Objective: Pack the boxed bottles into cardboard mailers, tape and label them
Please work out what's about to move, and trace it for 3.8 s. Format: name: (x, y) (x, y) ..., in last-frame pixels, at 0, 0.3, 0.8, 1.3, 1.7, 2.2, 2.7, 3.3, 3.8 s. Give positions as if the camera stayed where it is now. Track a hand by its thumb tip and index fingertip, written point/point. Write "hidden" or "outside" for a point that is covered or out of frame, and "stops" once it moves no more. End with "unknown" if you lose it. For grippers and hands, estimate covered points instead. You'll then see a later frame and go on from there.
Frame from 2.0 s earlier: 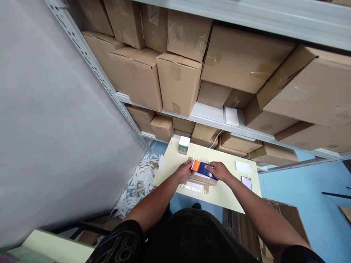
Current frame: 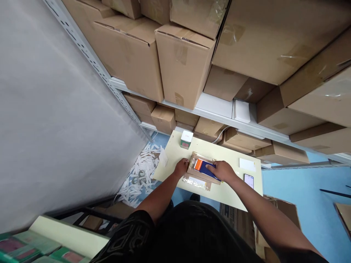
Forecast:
brown cardboard mailer box: (201, 175) (202, 174) (204, 173) (207, 170) (206, 169) (207, 170) (210, 170) (208, 172) (206, 175)
orange and blue tape dispenser: (205, 167) (205, 167) (213, 170) (242, 184) (231, 187) (232, 179) (237, 183) stops
left hand: (189, 163)/(188, 161) (194, 174)/(195, 160) (197, 176)/(198, 162) (197, 175)/(197, 161) (197, 175)/(197, 160) (195, 163)/(191, 156) (196, 167)/(197, 158) (194, 172)/(191, 173) unknown
right hand: (206, 165)/(212, 170) (205, 164)/(211, 169) (214, 166)/(220, 173) (243, 182)/(252, 190) (229, 177)/(235, 185) (229, 181)/(232, 183) (232, 175)/(224, 175) (221, 186)/(221, 181) (227, 171)/(219, 174)

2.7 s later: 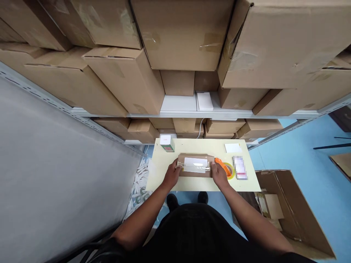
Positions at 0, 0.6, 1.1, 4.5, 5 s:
left hand: (180, 167)/(180, 158) (179, 172)/(178, 173) unknown
right hand: (213, 163)/(209, 165) (210, 176)/(210, 171) (211, 160)/(207, 166) unknown

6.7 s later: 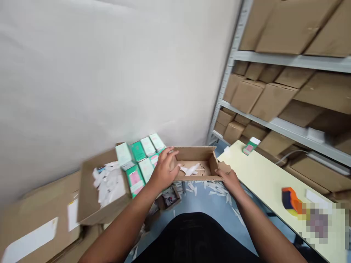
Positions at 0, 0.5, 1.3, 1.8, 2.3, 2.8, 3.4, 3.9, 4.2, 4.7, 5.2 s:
brown cardboard mailer box: (195, 164) (256, 169) (266, 161) (268, 161) (272, 158) (276, 155) (271, 158) (270, 158) (268, 159) stops
green and white boxed bottle: (251, 146) (251, 146) (251, 146) (250, 142) (256, 133) (272, 162) (261, 167) (262, 166) (259, 166) (257, 167) (261, 167)
white paper filler strip: (190, 170) (251, 171) (259, 161) (262, 160) (262, 160) hidden hidden hidden hidden hidden hidden
left hand: (180, 165)/(181, 153) (239, 160)/(241, 157) (255, 153)/(256, 152) (259, 140)/(254, 135) (256, 125)/(252, 124) (268, 146)/(265, 146) (259, 153)/(259, 153) (256, 156)/(256, 150) (254, 156)/(256, 152) (251, 155)/(253, 151) (252, 154)/(252, 152)
right hand: (217, 170)/(216, 171) (277, 181)/(271, 180) (281, 170)/(279, 175) unknown

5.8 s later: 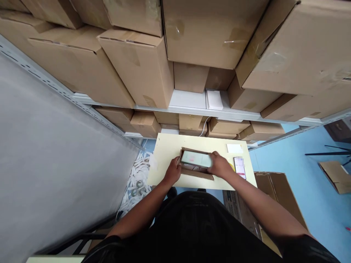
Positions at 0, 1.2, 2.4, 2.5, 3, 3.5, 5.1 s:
brown cardboard mailer box: (197, 164) (197, 162) (200, 164) (201, 165) (190, 188) outside outside
green and white boxed bottle: (196, 159) (195, 162) (200, 166) (201, 168) (190, 191) outside outside
left hand: (179, 164)/(179, 156) (180, 162)/(180, 156) (186, 169)/(185, 166) (189, 171)/(187, 169) (179, 213)/(178, 208) outside unknown

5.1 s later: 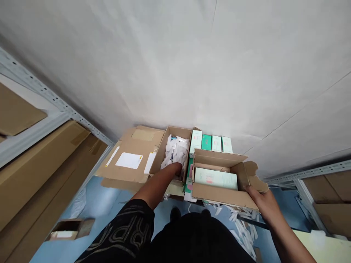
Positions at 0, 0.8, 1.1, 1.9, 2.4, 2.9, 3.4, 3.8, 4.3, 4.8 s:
brown cardboard mailer box: (222, 179) (205, 179) (213, 188) outside outside outside outside outside outside outside
green and white boxed bottle: (216, 179) (203, 180) (218, 189) outside outside outside outside hidden hidden hidden
crumpled white paper filler: hidden (186, 152) (207, 180) (331, 261) outside outside outside hidden hidden hidden
right hand: (246, 185)/(244, 184) (230, 188)/(229, 189) (239, 199)/(238, 199) outside outside outside outside outside outside outside

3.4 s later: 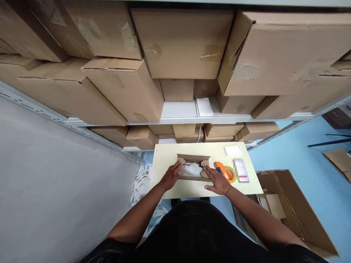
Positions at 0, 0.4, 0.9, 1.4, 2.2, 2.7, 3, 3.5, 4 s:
orange and blue tape dispenser: (224, 172) (224, 172) (224, 172) (224, 170) (196, 167) (194, 169) (197, 169) stops
left hand: (181, 172)/(183, 164) (178, 161)/(176, 153) (180, 166)/(181, 164) (181, 167)/(184, 160) (179, 163)/(184, 162) (186, 164)/(187, 166) (183, 164)/(184, 167) (172, 170)/(174, 172) (180, 176)/(178, 165)
right hand: (205, 187)/(203, 169) (206, 174)/(210, 164) (206, 173)/(212, 164) (220, 176)/(223, 176) (195, 166)/(201, 168) (194, 168)/(201, 169) (195, 168)/(204, 170) stops

